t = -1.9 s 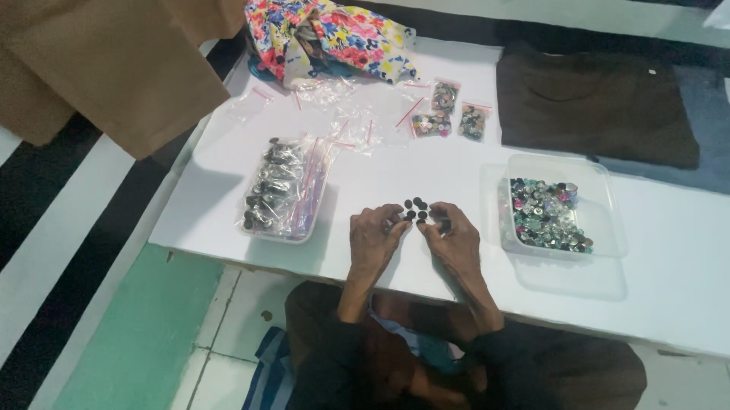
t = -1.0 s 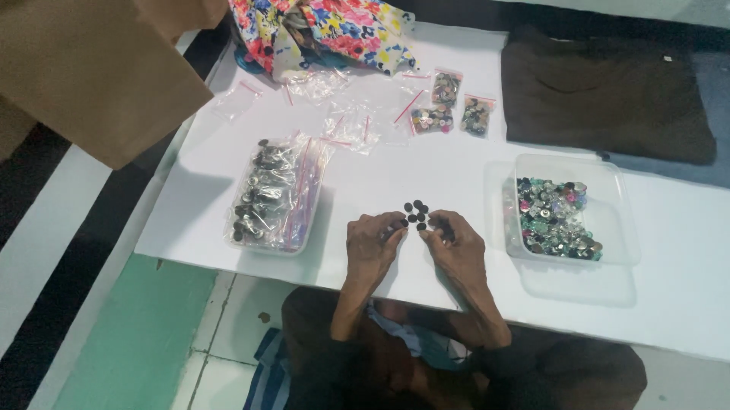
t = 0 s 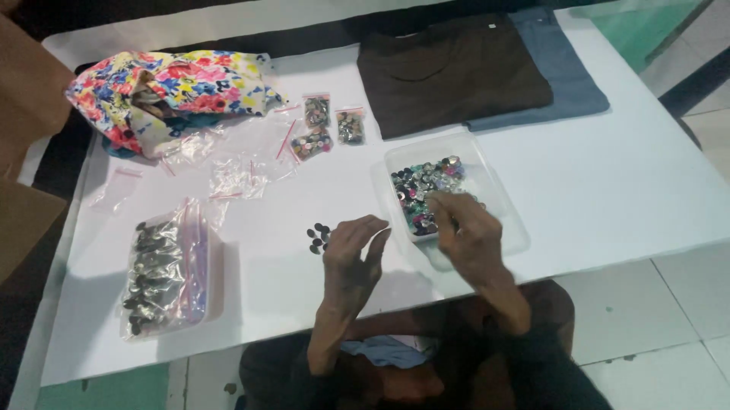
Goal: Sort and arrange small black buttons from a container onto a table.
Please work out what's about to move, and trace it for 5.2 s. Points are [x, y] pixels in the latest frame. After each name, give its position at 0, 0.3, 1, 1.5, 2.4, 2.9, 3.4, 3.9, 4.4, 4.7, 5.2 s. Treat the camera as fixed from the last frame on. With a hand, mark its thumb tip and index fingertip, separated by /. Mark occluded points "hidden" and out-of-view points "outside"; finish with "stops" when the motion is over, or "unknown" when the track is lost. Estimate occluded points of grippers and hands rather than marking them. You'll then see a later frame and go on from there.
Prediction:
left hand: [389, 232]/[389, 226] [439, 185]/[449, 180] [443, 201]/[445, 194] [449, 206]/[445, 200] [447, 213]/[439, 203] [437, 194]/[446, 180] [444, 184]/[448, 163] [448, 171]/[452, 164] [384, 199]/[387, 196] [325, 268]/[327, 263] [308, 268]/[301, 256]
right hand: [430, 201]/[428, 201] [473, 157]/[469, 158] [460, 170]/[450, 165] [467, 174]/[464, 173] [462, 162]/[455, 163] [463, 188]/[455, 181] [462, 176]/[450, 168] [460, 167]/[454, 157] [394, 195]/[385, 194] [345, 260]/[345, 250] [322, 259]/[330, 232]

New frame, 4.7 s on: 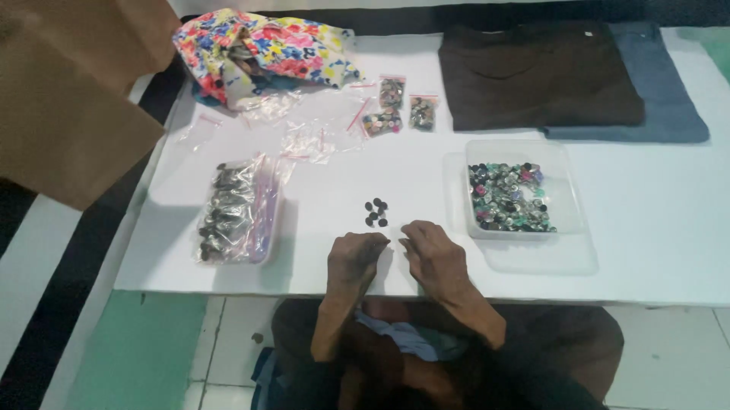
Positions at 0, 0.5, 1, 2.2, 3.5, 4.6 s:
small clear zip bag: [335, 141] [335, 141] [335, 141] [335, 141] [368, 211] [385, 216]
left hand: [380, 245]/[384, 241] [364, 242]/[360, 229] [362, 224]/[368, 212] [323, 209]/[326, 202] [357, 213]/[357, 211] [361, 221]/[365, 213]
right hand: [402, 242]/[404, 232] [378, 237]/[389, 213] [368, 224]/[369, 203] [351, 163]/[351, 163] [391, 178]/[387, 168] [395, 230]/[369, 228]

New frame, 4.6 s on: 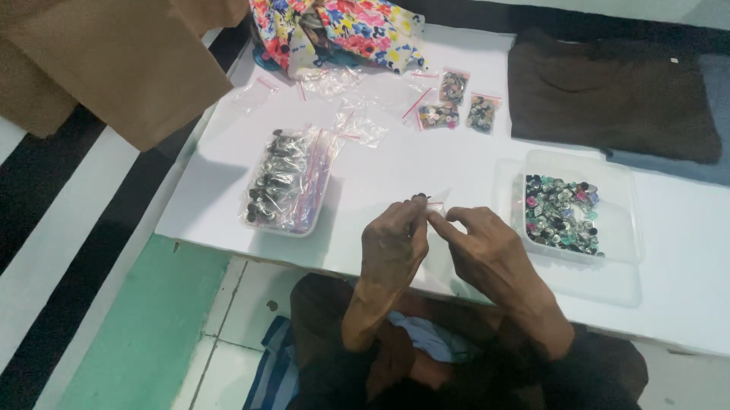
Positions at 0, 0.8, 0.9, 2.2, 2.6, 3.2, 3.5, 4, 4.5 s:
small clear zip bag: [435, 210] [445, 228] [442, 227] [396, 197] [405, 196] [406, 194] [393, 193] [405, 196] [383, 191]
left hand: [422, 210]/[427, 202] [438, 236]/[440, 233] [431, 231]/[435, 231] [384, 205]/[388, 201] [395, 205]/[396, 198] [391, 203]/[390, 196] [381, 201]/[382, 196] [394, 203]/[392, 198] [374, 198]/[370, 191]
right hand: [455, 226]/[430, 218] [466, 237]/[452, 232] [463, 236]/[447, 231] [435, 208]/[437, 197] [419, 194]/[414, 179] [420, 178]/[409, 165] [422, 207]/[417, 194] [425, 186]/[417, 175] [416, 202]/[411, 182]

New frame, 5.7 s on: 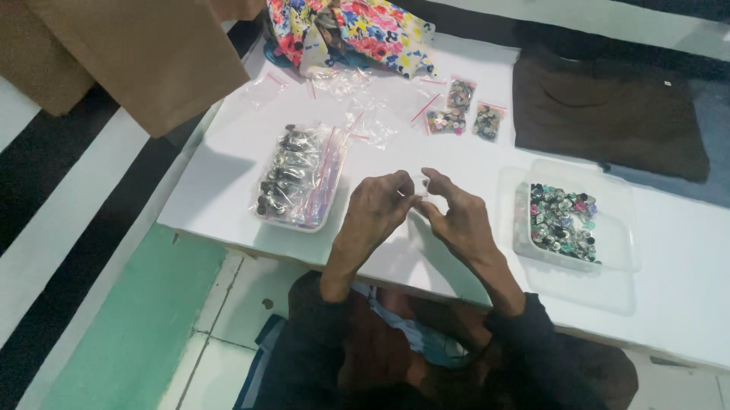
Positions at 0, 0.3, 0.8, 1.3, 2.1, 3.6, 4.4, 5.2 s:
small clear zip bag: [417, 198] [413, 193] [415, 197] [424, 196] [320, 136] [310, 134] [312, 128] [312, 128]
left hand: [419, 197]/[412, 191] [425, 189]/[406, 152] [417, 181]/[416, 180] [430, 206]/[422, 190] [306, 117]/[307, 108] [288, 117]/[294, 109] [499, 206]/[507, 194] [550, 202]/[551, 202]
right hand: [420, 203]/[425, 168] [430, 192]/[429, 163] [423, 184]/[421, 182] [436, 182]/[434, 179] [330, 134]/[342, 128] [325, 148]/[322, 128] [512, 189]/[510, 184] [572, 208]/[568, 203]

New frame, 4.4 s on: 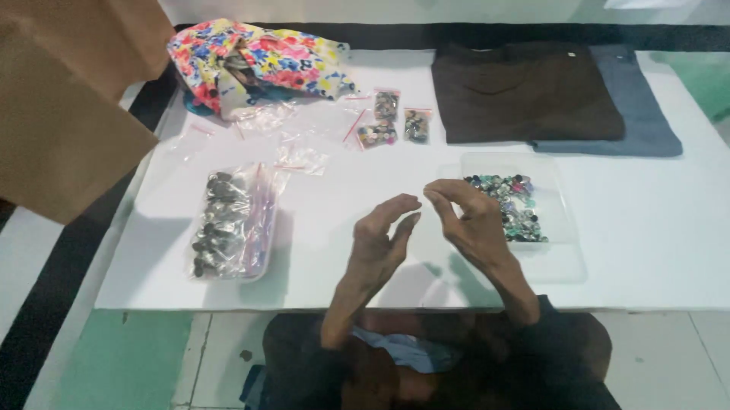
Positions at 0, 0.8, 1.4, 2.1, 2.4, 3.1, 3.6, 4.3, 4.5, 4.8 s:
left hand: [417, 217]/[420, 203] [482, 191]/[483, 192] [484, 174]/[489, 167] [476, 172]/[480, 168] [473, 172]/[478, 169] [474, 190]/[478, 178] [485, 172]/[496, 166] [504, 173]/[516, 166] [473, 184]/[481, 178] [374, 209]/[375, 202]
right hand: [429, 195]/[426, 191] [503, 193]/[499, 188] [512, 171]/[502, 159] [490, 199]/[484, 196] [501, 178]/[497, 176] [486, 190]/[487, 188] [501, 176]/[491, 173] [515, 180]/[510, 169] [482, 189]/[476, 176] [385, 210]/[380, 201]

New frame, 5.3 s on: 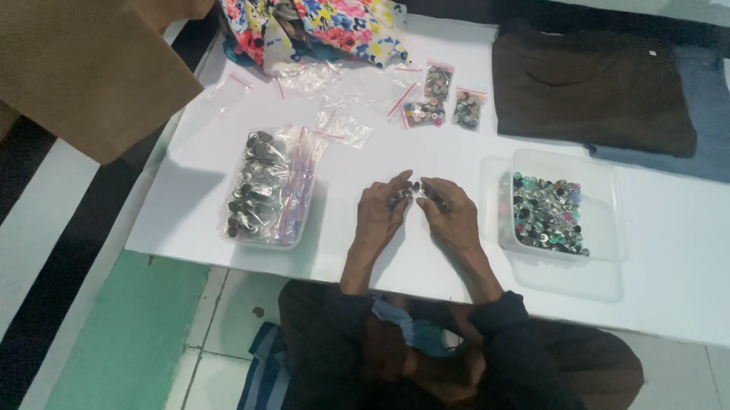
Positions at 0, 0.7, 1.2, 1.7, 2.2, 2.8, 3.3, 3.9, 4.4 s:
left hand: [407, 200]/[410, 174] [408, 194]/[415, 179] [416, 199]/[414, 174] [534, 202]/[554, 193] [527, 195]/[548, 184] [533, 189]/[554, 175] [542, 195]/[553, 182] [528, 196]/[540, 185] [535, 184]/[545, 179]
right hand: [419, 196]/[423, 179] [424, 194]/[420, 183] [428, 195]/[436, 174] [550, 191]/[545, 182] [565, 200]/[555, 190] [554, 204]/[548, 199] [565, 194]/[555, 183] [557, 194]/[549, 185] [551, 201]/[541, 189]

